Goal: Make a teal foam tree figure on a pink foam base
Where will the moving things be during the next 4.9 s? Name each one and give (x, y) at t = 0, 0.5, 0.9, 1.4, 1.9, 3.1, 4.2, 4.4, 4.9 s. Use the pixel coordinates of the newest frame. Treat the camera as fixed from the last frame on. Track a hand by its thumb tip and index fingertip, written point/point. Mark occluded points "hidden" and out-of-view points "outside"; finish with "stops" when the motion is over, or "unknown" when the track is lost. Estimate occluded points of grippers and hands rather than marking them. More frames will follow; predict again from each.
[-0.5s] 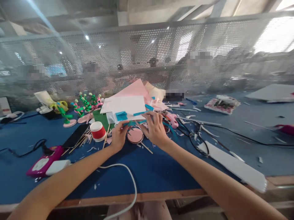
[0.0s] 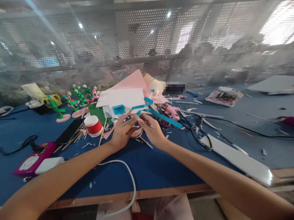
long teal foam strip: (154, 114) (150, 112) (137, 119) (136, 124) (125, 127) (125, 115) (134, 119) (137, 121) (139, 126)
left hand: (135, 128)/(141, 119) (132, 132)/(132, 113) (132, 127)/(133, 112) (133, 123)/(136, 121) (131, 121)/(131, 126) (121, 111)/(123, 112) (134, 123)/(136, 124) (137, 126)/(136, 130) (140, 132)/(139, 139)
right hand: (137, 118)/(135, 121) (133, 123)/(134, 126) (134, 120)/(137, 126) (140, 116)/(140, 125) (143, 113)/(144, 119) (134, 125)/(144, 127) (139, 117)/(141, 127) (141, 113)/(143, 124) (136, 119)/(140, 125)

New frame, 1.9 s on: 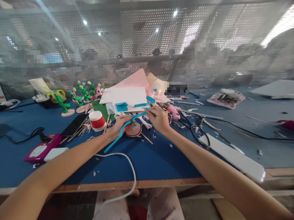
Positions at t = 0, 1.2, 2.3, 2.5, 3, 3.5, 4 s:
long teal foam strip: (128, 123) (128, 112) (136, 116) (139, 117) (140, 122) (142, 123) (128, 116)
left hand: (133, 117)/(133, 122) (124, 108)/(126, 108) (136, 119)/(138, 121) (138, 122)/(138, 126) (142, 127)/(141, 134) (143, 132)/(140, 139) (128, 110)/(132, 114)
right hand: (145, 110)/(146, 116) (136, 121)/(146, 123) (141, 113)/(143, 123) (143, 110)/(144, 120) (138, 116)/(142, 122) (142, 109)/(142, 114) (139, 115)/(143, 121)

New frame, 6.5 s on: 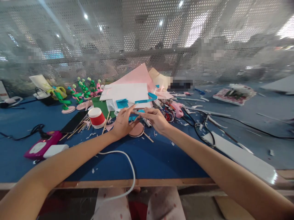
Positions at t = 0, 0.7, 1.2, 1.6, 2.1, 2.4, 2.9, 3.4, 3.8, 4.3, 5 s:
long teal foam strip: (136, 116) (139, 114) (135, 113) (133, 112) (141, 106) (141, 106) (140, 114) (135, 113) (134, 112) (139, 116) (139, 116)
left hand: (139, 119)/(138, 107) (137, 119)/(137, 120) (134, 112)/(133, 119) (130, 108)/(132, 108) (133, 117)/(137, 113) (138, 118)/(133, 106) (138, 119)/(140, 119) (131, 110)/(132, 116) (126, 108)/(135, 108) (141, 123)/(142, 117) (138, 120)/(139, 125)
right hand: (139, 114)/(141, 119) (143, 109)/(141, 113) (140, 112)/(140, 113) (137, 118)/(138, 120) (139, 112)/(139, 115) (139, 112)/(139, 116) unknown

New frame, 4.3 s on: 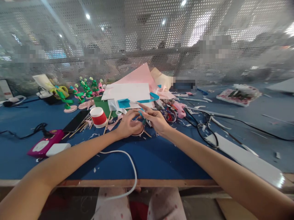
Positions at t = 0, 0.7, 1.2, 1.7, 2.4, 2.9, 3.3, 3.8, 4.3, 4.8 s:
left hand: (142, 123)/(144, 117) (140, 120)/(141, 125) (139, 115)/(141, 122) (137, 113)/(139, 119) (141, 116)/(138, 109) (138, 115)/(139, 113) (138, 115)/(139, 113) (136, 111)/(136, 112) (133, 110)/(133, 110) (137, 113)/(137, 114)
right hand: (142, 113)/(140, 117) (143, 110)/(140, 112) (140, 121)/(137, 116) (137, 130)/(137, 120) (136, 122)/(134, 121) (134, 122)/(134, 121) (137, 119)/(133, 120) (135, 121)/(138, 122) (135, 120)/(137, 119) (134, 123)/(136, 124)

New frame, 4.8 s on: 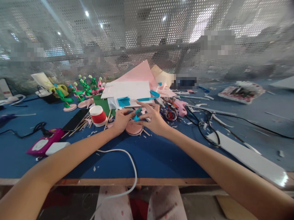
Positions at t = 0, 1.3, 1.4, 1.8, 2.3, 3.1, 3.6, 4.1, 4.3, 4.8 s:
long teal foam strip: (137, 116) (141, 119) (141, 118) (139, 114) (137, 113) (137, 111) (143, 114) (140, 113) (142, 115) (140, 111)
left hand: (137, 111)/(137, 112) (142, 119)/(140, 104) (142, 120)/(144, 107) (137, 113)/(141, 111) (137, 112)/(140, 112) (136, 110)/(138, 108) (141, 117)/(145, 113) (139, 115)/(143, 111) (140, 118)/(144, 116) (140, 118)/(145, 117)
right hand: (134, 122)/(136, 123) (138, 113)/(139, 115) (137, 114)/(139, 117) (144, 109)/(139, 115) (137, 114)/(138, 123) (139, 113)/(136, 122) (136, 119)/(135, 118) (137, 122)/(135, 118) (147, 114)/(143, 112) (154, 100)/(134, 111)

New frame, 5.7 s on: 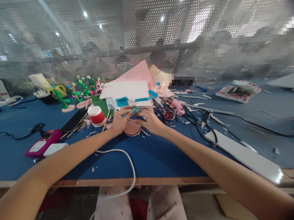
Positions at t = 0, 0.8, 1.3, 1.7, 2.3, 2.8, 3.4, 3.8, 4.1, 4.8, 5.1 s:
left hand: (135, 111)/(137, 111) (135, 115)/(141, 112) (140, 120)/(143, 111) (141, 119)/(142, 112) (135, 116)/(136, 112) (134, 115)/(135, 111) (135, 115)/(136, 112) (137, 116)/(137, 112) (138, 117)/(136, 112) (137, 116)/(140, 110) (136, 116)/(137, 113)
right hand: (131, 121)/(129, 119) (133, 118)/(134, 123) (138, 112)/(135, 114) (136, 114)/(133, 119) (136, 111)/(133, 120) (136, 112)/(128, 115) (135, 113)/(131, 118) (138, 112)/(133, 115) (139, 110)/(135, 117) (147, 103)/(133, 109) (142, 108)/(131, 112)

